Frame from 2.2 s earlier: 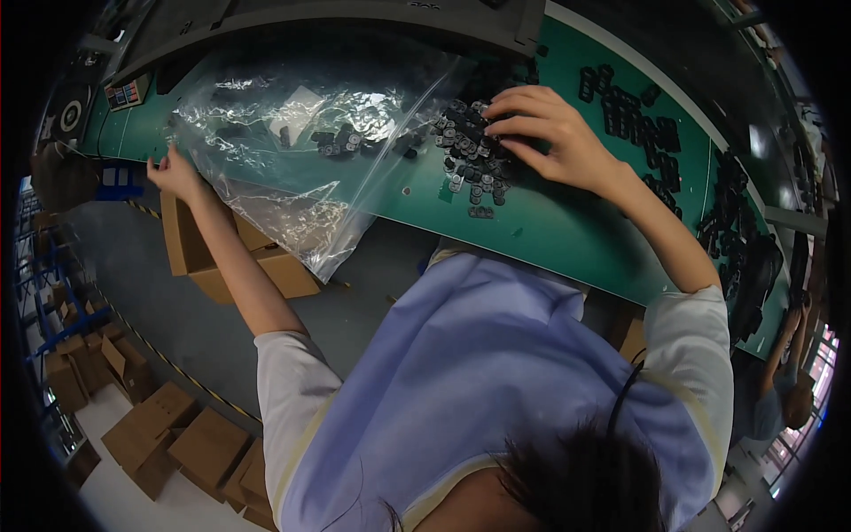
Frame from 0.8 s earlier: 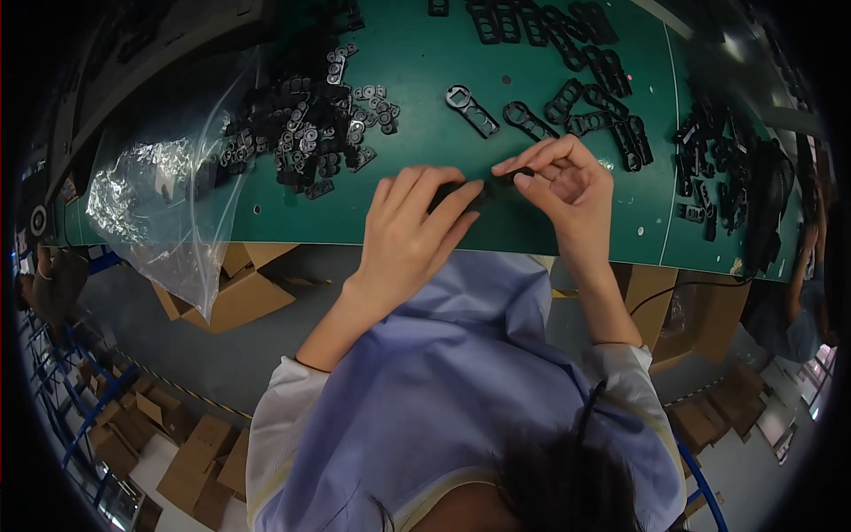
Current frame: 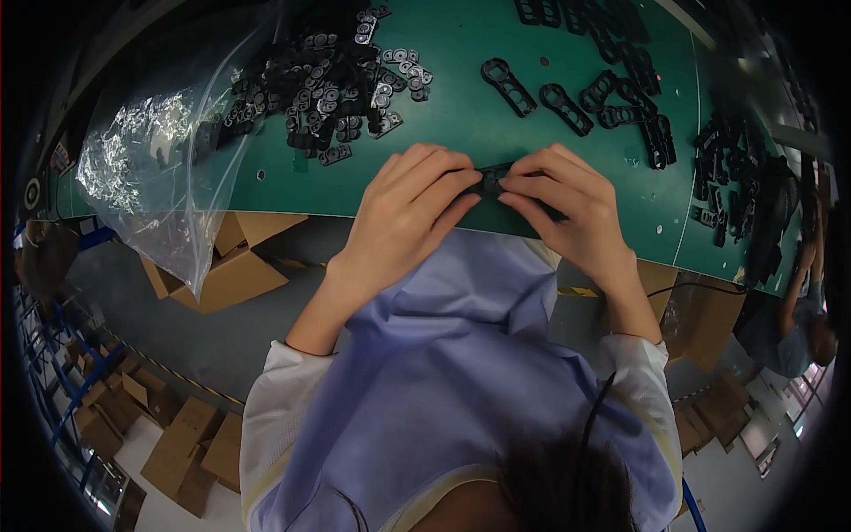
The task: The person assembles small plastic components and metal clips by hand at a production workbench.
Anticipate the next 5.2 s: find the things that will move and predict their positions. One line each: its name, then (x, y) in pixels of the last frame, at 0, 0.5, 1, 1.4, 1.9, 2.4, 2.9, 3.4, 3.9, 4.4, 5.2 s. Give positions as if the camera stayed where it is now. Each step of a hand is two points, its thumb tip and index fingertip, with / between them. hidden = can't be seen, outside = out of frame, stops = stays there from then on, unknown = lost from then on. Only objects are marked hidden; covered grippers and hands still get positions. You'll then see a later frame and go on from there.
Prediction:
black plastic shell with ring end: (508, 86) (508, 86) (508, 86) (507, 90) (506, 93) (505, 97) (481, 144) (487, 141) (487, 140) (480, 144) (473, 68)
small black and silver button insert: (493, 177) (499, 166) (501, 170) (503, 133) (505, 76) stops
small black and silver button insert: hidden hidden hidden hidden (439, 75) (564, 96) (489, 138) (497, 134) (494, 136) (487, 142) (490, 83)
small black and silver button insert: hidden hidden hidden hidden hidden hidden (450, 93) (450, 93) (450, 93) (449, 93) (599, 157)
left hand: (468, 202)/(475, 175) (457, 198)/(484, 175) (461, 199)/(486, 176) (468, 198)/(491, 177) (424, 135)/(425, 102) (479, 105)/(495, 84) (466, 168)/(462, 146) (466, 171)/(481, 144) (472, 167)/(486, 143) (468, 174)/(477, 145) (530, 115)/(557, 98)
right hand: (508, 199)/(514, 183) (512, 189)/(514, 172) (526, 194)/(514, 172) (488, 115)/(471, 88) (458, 84)/(439, 69) (567, 110)/(565, 88) (509, 157)/(506, 138) (517, 156)/(512, 136) (525, 158)/(515, 138) (472, 89)/(449, 77) (590, 160)/(595, 144)

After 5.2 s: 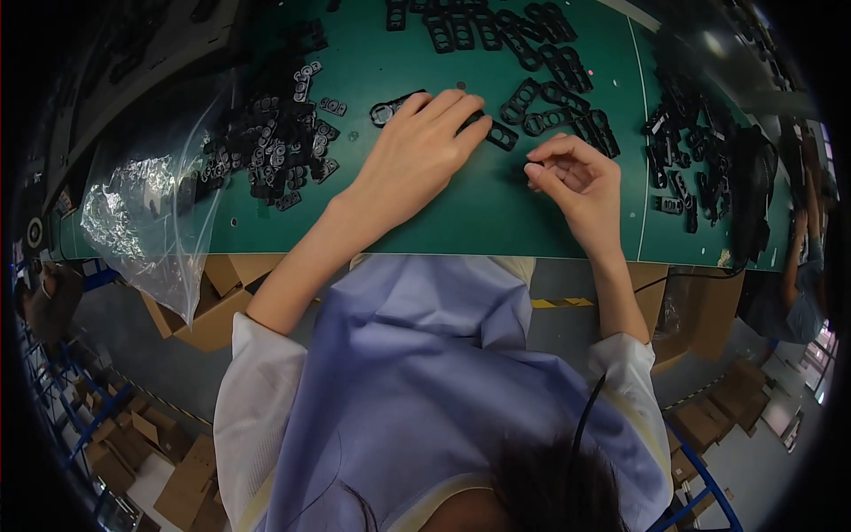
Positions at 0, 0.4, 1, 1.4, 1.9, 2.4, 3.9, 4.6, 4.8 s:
black plastic shell with ring end: (399, 108) (390, 77) stops
black plastic shell with ring end: (491, 129) (468, 198) (470, 199) (445, 153) (427, 120) stops
black plastic shell with ring end: (520, 101) (520, 101) (520, 101) (522, 104) (422, 189) (423, 193) (430, 185) (431, 160) (432, 151)
black plastic shell with ring end: (547, 121) (547, 121) (547, 121) (547, 121) (547, 121) (547, 121) (547, 121) (505, 136) (464, 150)
small black and silver button insert: (404, 122) (404, 97) stops
small black and silver button insert: (532, 168) (476, 198) (481, 195) (457, 148) hidden hidden (440, 115) stops
small black and silver button insert: (332, 106) (332, 106) (332, 106) (332, 106) (332, 106) (350, 99) (435, 181) (440, 155) (442, 147)
left hand: (463, 140)/(484, 119) (446, 220)/(449, 202) (439, 228)/(464, 199) (433, 180)/(441, 155) (435, 217)/(428, 188) (420, 217)/(416, 192) (425, 218)/(432, 195) (437, 166)/(446, 146) (460, 178)/(469, 158)
right hand: (524, 172)/(528, 156) (492, 212)/(495, 197) (501, 214)/(498, 197) (530, 131)/(526, 112) (445, 140)/(445, 118) (366, 112)/(367, 101) (466, 197)/(454, 183) (534, 153)/(523, 126) (514, 167)/(504, 142)

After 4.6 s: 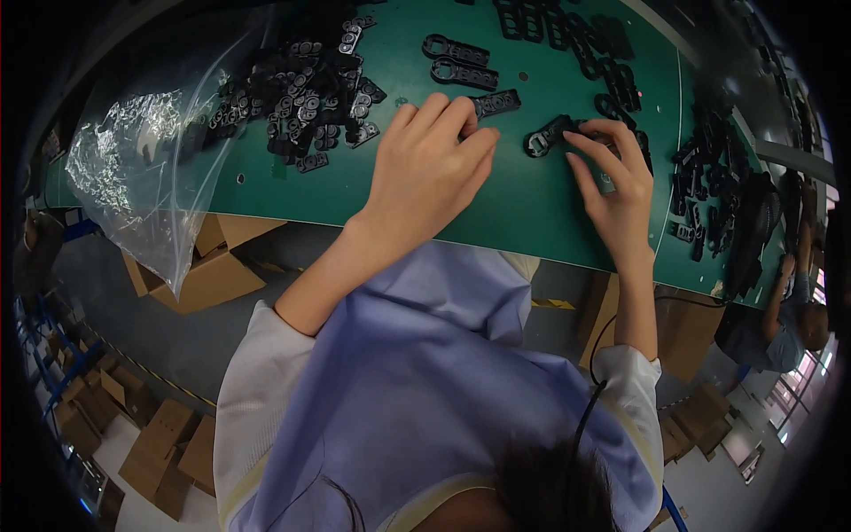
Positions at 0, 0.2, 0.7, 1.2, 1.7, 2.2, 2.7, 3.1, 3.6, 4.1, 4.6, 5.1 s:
black plastic shell with ring end: (482, 146) (485, 137) (489, 119) stops
black plastic shell with ring end: (549, 136) (510, 142) (494, 166) (464, 189) (462, 185) (460, 180) (459, 179) (459, 179) (454, 176) (460, 173) (457, 174) (487, 118)
small black and silver button insert: (491, 144) (494, 135) (501, 117) (501, 117) (501, 117) (501, 117) (501, 117) (501, 117) (501, 117) (501, 117) (501, 117) hidden
small black and silver button insert: hidden hidden hidden (358, 107) (411, 141) (450, 128) (458, 162) (471, 176) (463, 175) (471, 170) (467, 170) (497, 116)
small black and silver button insert: hidden hidden hidden hidden hidden (371, 128) (390, 133) (407, 137) (407, 137) (407, 137) (407, 137) (416, 147)
left hand: (475, 152)/(490, 133) (499, 170)/(514, 151) (474, 191)/(486, 167) (463, 213)/(477, 196) (405, 148)/(406, 158) (403, 141)/(393, 146) (464, 190)/(451, 175) (445, 197)/(444, 170) (445, 200)/(447, 181) (443, 195)/(450, 176) (435, 199)/(450, 178) (465, 139)/(483, 118)
right hand: (571, 158)/(570, 130) (551, 167)/(549, 141) (524, 204)/(514, 185) (376, 102)/(352, 91) (430, 148)/(422, 127) (456, 130)/(435, 105) (472, 156)/(468, 138) (486, 193)/(484, 180) (475, 184)/(473, 170) (490, 190)/(484, 166) (489, 192)/(482, 165) (612, 110)/(618, 96)

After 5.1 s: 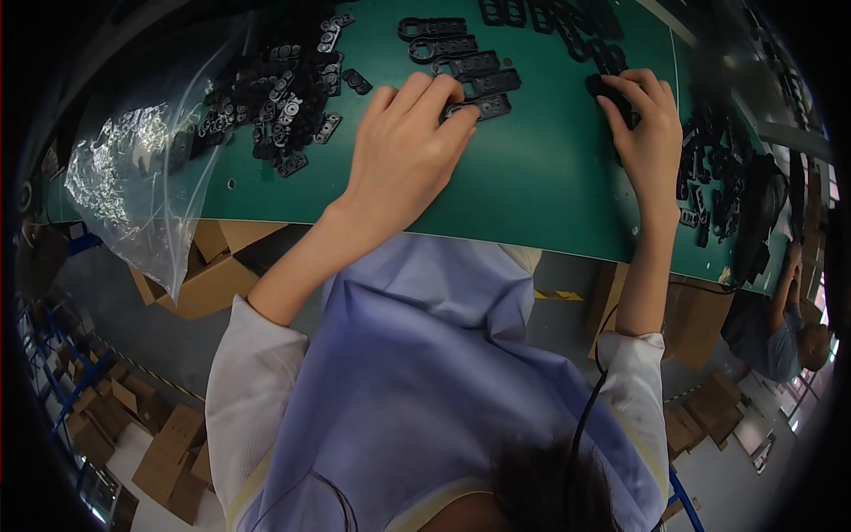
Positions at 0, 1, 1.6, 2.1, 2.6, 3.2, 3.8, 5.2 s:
black plastic shell with ring end: (609, 96) hidden (447, 176) (457, 180) (462, 177) (478, 96) stops
black plastic shell with ring end: (616, 159) (616, 159) (616, 159) (616, 159) (616, 159) (501, 172) (451, 184) (442, 182)
small black and silver button insert: (407, 141) (427, 162) (454, 173) (464, 178) (472, 178) (491, 95) stops
small black and silver button insert: (356, 81) (356, 81) (356, 81) (356, 81) (356, 81) (356, 81) (369, 69) (449, 179)
left hand: (459, 131)/(475, 109) (410, 171)/(409, 159) (438, 197)/(441, 177) (426, 200)/(442, 181) (433, 193)/(451, 173) (445, 143)/(459, 124) (445, 199)/(451, 175) (425, 204)/(437, 181)
right hand: (610, 98)/(614, 83) (446, 171)/(438, 156) (475, 200)/(474, 184) (489, 207)/(478, 190) (492, 199)/(481, 182) (496, 197)/(500, 190) (388, 72)/(373, 59) (466, 199)/(465, 186)

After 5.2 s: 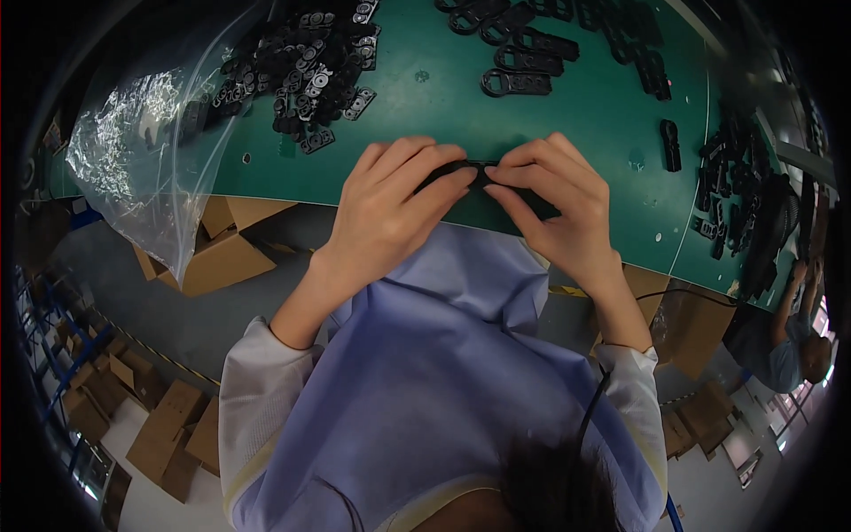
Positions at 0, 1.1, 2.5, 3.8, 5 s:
black plastic shell with ring end: (473, 170) (481, 123) (486, 64) hidden hidden
small black and silver button insert: (481, 168) (491, 121) hidden hidden hidden
stack of black plastic shells: hidden hidden (480, 21) outside hidden
left hand: (451, 191)/(467, 169) (461, 139)/(463, 111) (505, 90)/(464, 33) (572, 21)/outside unknown
right hand: (494, 189)/(497, 176) (548, 109)/(548, 67) (499, 41)/(473, 0) (571, 38)/outside outside

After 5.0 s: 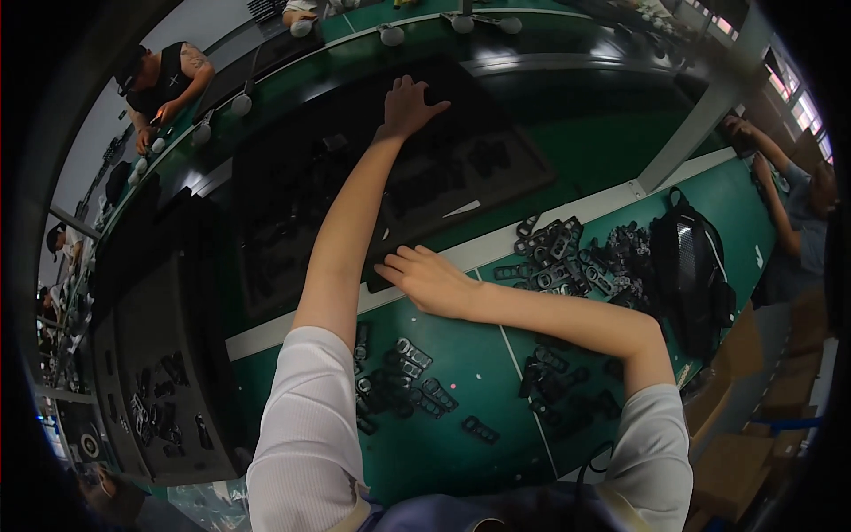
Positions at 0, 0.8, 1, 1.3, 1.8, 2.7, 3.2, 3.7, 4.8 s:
handful of black plastic shells: hidden hidden hidden hidden hidden (537, 448) (541, 393) (456, 412) (456, 412)
left hand: (449, 107)/(422, 89) (257, 360)/(259, 309) unknown
right hand: (408, 288)/(381, 265) (501, 120)/(489, 117) (511, 140)/(496, 134) (435, 306)/(427, 293) (385, 421)/(352, 402) (346, 379)/(324, 354) (539, 368)/(550, 338) (483, 349)/(488, 312) (482, 236)/(492, 212)

